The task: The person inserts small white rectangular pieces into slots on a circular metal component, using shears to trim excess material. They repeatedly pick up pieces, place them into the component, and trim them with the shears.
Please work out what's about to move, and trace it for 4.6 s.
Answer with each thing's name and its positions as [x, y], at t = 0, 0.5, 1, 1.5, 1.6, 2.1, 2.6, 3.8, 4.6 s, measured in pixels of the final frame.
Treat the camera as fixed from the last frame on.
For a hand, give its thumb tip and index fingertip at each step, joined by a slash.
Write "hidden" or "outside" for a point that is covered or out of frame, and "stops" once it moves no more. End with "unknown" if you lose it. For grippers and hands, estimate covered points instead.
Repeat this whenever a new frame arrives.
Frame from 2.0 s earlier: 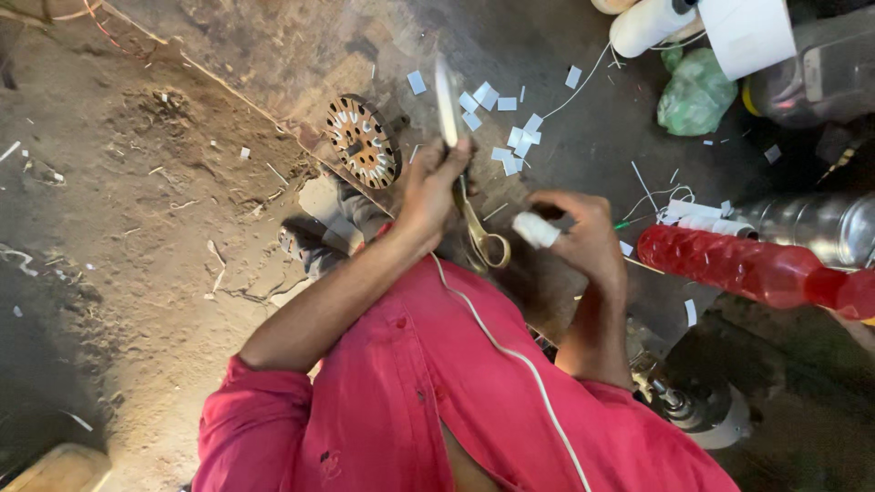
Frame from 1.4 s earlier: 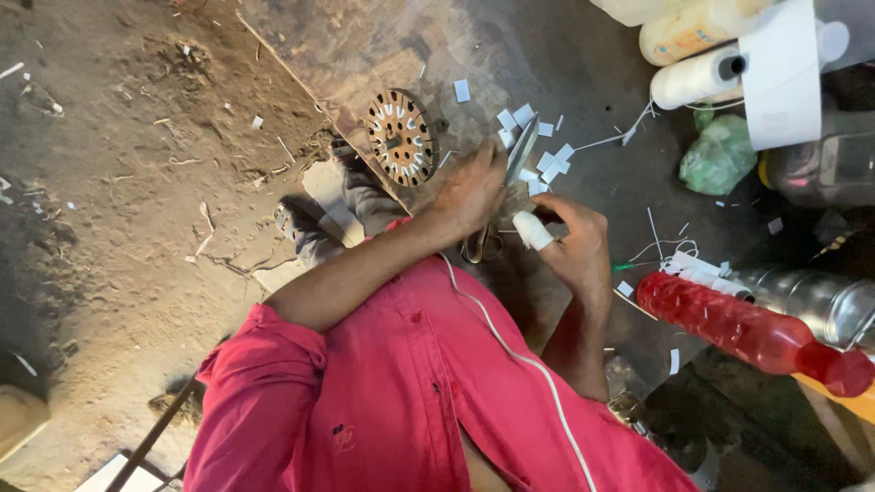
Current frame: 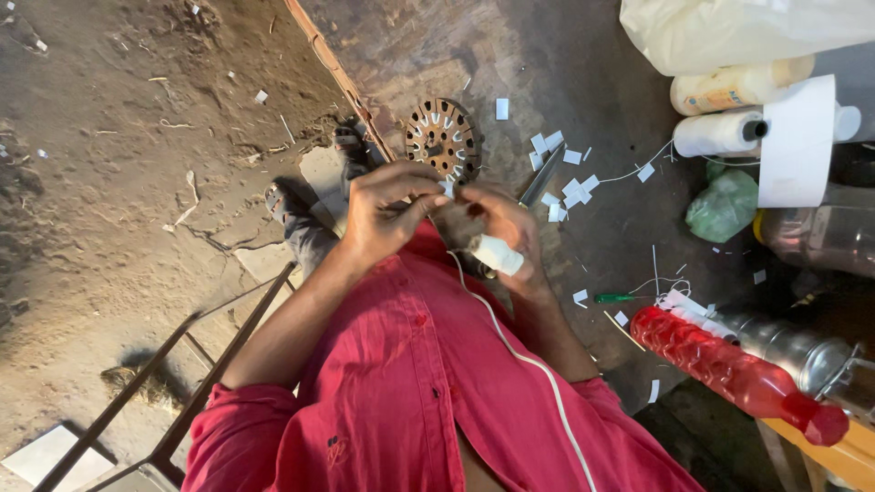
round slotted metal stator: [440, 141] [446, 152] [448, 151] [447, 156] [443, 152] [452, 166] [464, 208] [484, 188] [486, 218]
small white insulation piece: [447, 187] [457, 132] [454, 136] [455, 139] [450, 144] [459, 176] hidden hidden hidden
left hand: [441, 196]/[439, 186] [454, 141]/[449, 131] [451, 142]/[448, 136] [460, 159]/[451, 119] [455, 162]/[457, 98] [457, 188]/[476, 147] [487, 210]/[482, 177] [495, 207]/[500, 169] [517, 253]/[535, 230]
right hand: [507, 261]/[469, 188] [449, 206]/[506, 141] [444, 215]/[501, 149] [441, 221]/[497, 154] [443, 221]/[494, 153] [464, 229]/[513, 167] [526, 241]/[528, 227] [533, 250]/[555, 201] [577, 228]/[542, 215]

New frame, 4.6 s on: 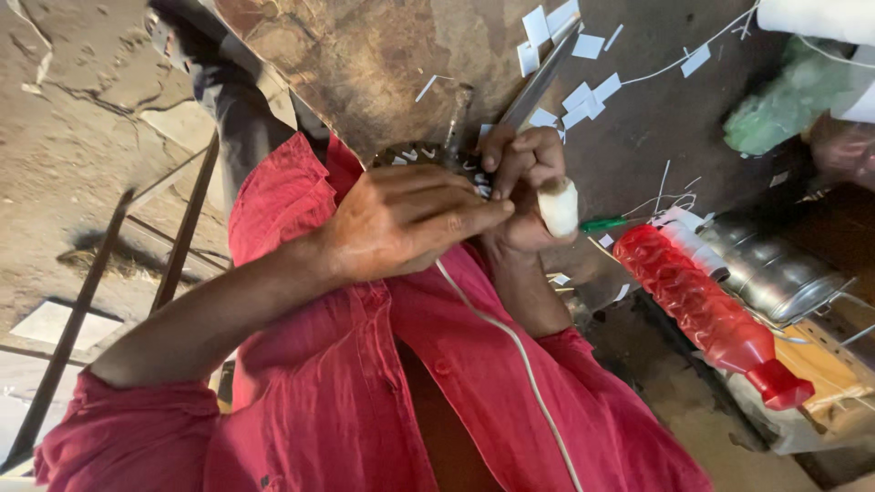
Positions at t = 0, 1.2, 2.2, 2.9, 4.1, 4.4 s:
round slotted metal stator: [435, 175] [444, 188] [409, 87] stops
left hand: [480, 218]/[506, 205] [453, 218]/[481, 195] [396, 63]/outside [393, 70]/[386, 42] [399, 47]/[392, 32] [394, 46]/[393, 34]
right hand: [569, 183]/[521, 149] [520, 98]/[498, 100] outside/[468, 9] outside [465, 13]/outside [458, 13]/outside

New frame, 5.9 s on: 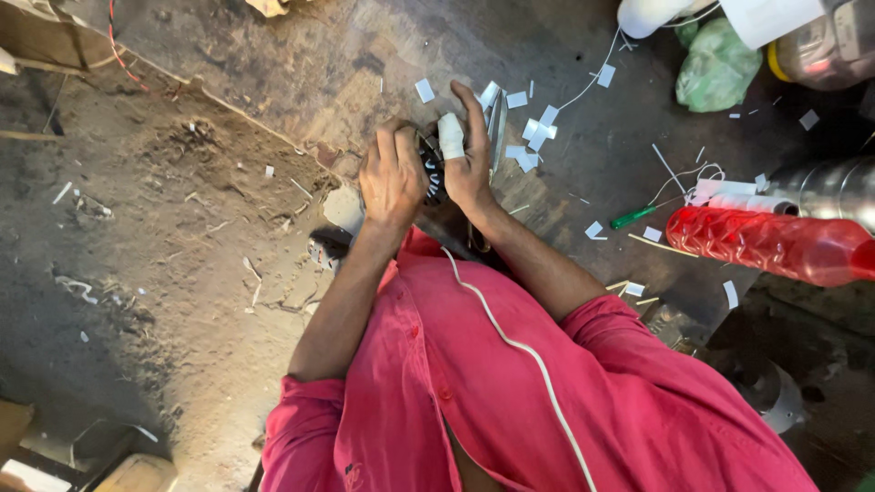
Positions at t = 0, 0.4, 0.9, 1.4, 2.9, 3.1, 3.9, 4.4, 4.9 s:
round slotted metal stator: [424, 164] [417, 163] [413, 160] [412, 163] [412, 158] [402, 159] [419, 188] [427, 196] [432, 197]
small white insulation piece: hidden [393, 146] [417, 168] [417, 157] [420, 151] [414, 149] hidden hidden hidden
left hand: [407, 143]/[407, 132] [382, 144]/[376, 141] [416, 181]/[412, 155] [416, 171]/[418, 157] [418, 166]/[425, 117] [411, 169]/[398, 128] [436, 193]/[413, 170] [440, 201]/[421, 162] [450, 201]/[427, 162]
right hand: [446, 119]/[455, 84] [443, 119]/[452, 84] [441, 117]/[450, 82] [441, 121]/[449, 86] [442, 119]/[453, 86] [444, 97]/[460, 65] [444, 136]/[438, 101] [448, 141]/[450, 112] [457, 145]/[455, 114]

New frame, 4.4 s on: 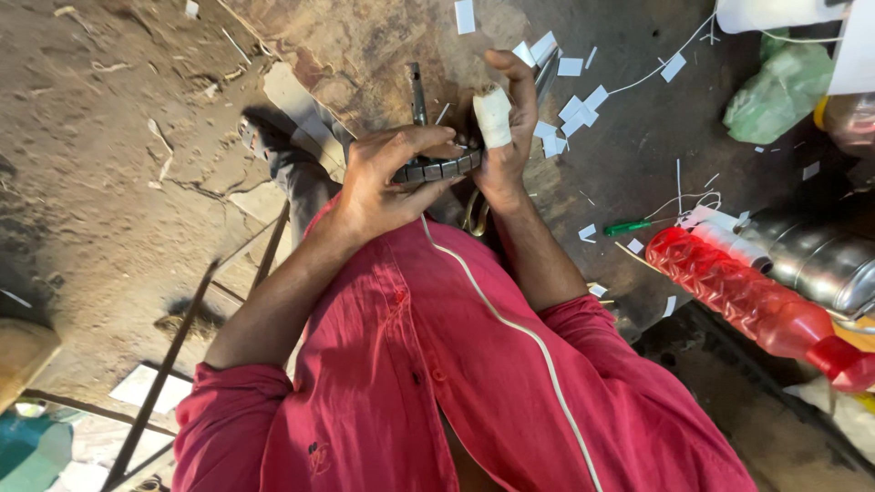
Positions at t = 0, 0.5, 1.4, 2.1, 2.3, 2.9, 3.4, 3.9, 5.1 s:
round slotted metal stator: [437, 168] [448, 177] [453, 116] [418, 61] [416, 65] [416, 67] [411, 68] [398, 63] [386, 57]
left hand: [453, 179]/[447, 132] [465, 185]/[457, 139] [462, 148]/[466, 80] [437, 86]/[408, 38] [438, 91]/[407, 41] [451, 117]/[408, 36] [417, 57]/[407, 42] [383, 36]/[378, 23] [319, 28]/[321, 29]
right hand: [481, 106]/[489, 60] [492, 117]/[495, 67] [503, 117]/[507, 34] [480, 32]/outside [481, 47]/outside [476, 29]/outside [452, 51]/[459, 9] [449, 45]/[458, 9] outside

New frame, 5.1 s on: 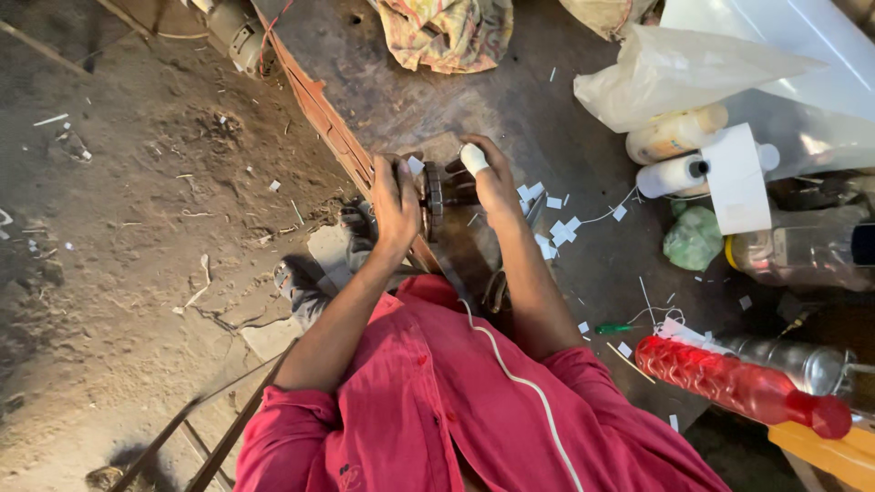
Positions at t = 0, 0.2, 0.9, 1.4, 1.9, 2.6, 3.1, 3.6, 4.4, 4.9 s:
brass-handled shears: [511, 253] [511, 253] [511, 253] [511, 253] [512, 248] [440, 220] [438, 208] [430, 186] [411, 184] [411, 184]
round slotted metal stator: [432, 200] [428, 197] [420, 116] [415, 77] stops
small white insulation piece: [414, 165] [414, 172] [312, 167] [325, 273] [359, 236] [405, 187] hidden hidden hidden hidden
bunch of white rectangular pieces: [556, 230] [556, 230] [556, 230] [556, 230] [556, 230] [556, 230] [563, 230] [534, 237] [510, 254] [455, 276]
left hand: [404, 167]/[404, 169] [397, 169]/[401, 174] [299, 170]/[301, 171] [315, 270]/[308, 270] [421, 260]/[427, 248] [417, 196]/[410, 180] [448, 237]/[440, 194] [427, 192]/[437, 159] [428, 289]/[432, 313] [443, 296]/[456, 321]
right hand: [465, 151]/[456, 141] [482, 154]/[476, 147] [446, 42]/[435, 41] [423, 226]/[416, 194] [468, 270]/[480, 256] [431, 254]/[427, 225] [509, 239]/[520, 221] [508, 249]/[535, 225] [469, 247]/[498, 240] [435, 266]/[463, 258]

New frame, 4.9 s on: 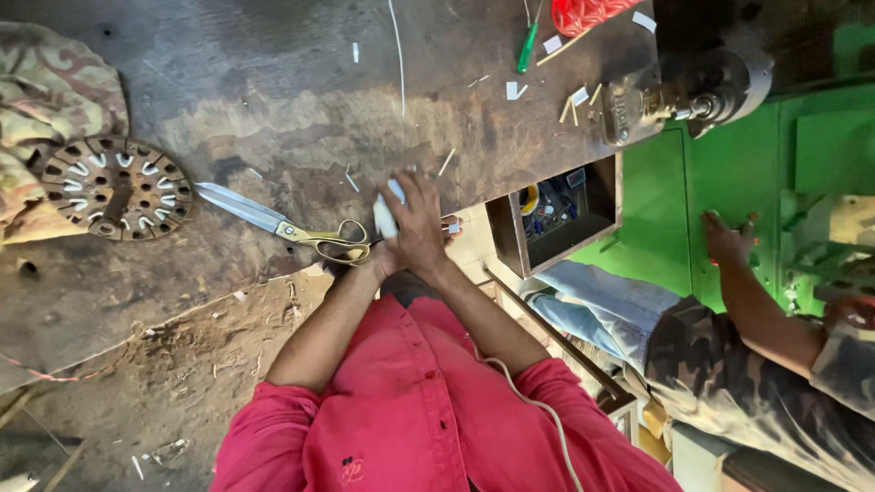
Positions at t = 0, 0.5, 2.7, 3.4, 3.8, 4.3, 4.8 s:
bunch of white rectangular pieces: [401, 195] [416, 240] hidden hidden hidden hidden hidden
left hand: [410, 199]/[440, 195] [418, 216]/[446, 218] outside [319, 331]/[325, 324] [324, 289]/[318, 283] unknown
right hand: [382, 213]/[383, 181] [410, 266]/[415, 244] [458, 168]/[455, 160] [331, 398]/[328, 377] [297, 422]/[303, 406] [320, 412]/[329, 407] [292, 394]/[300, 391]

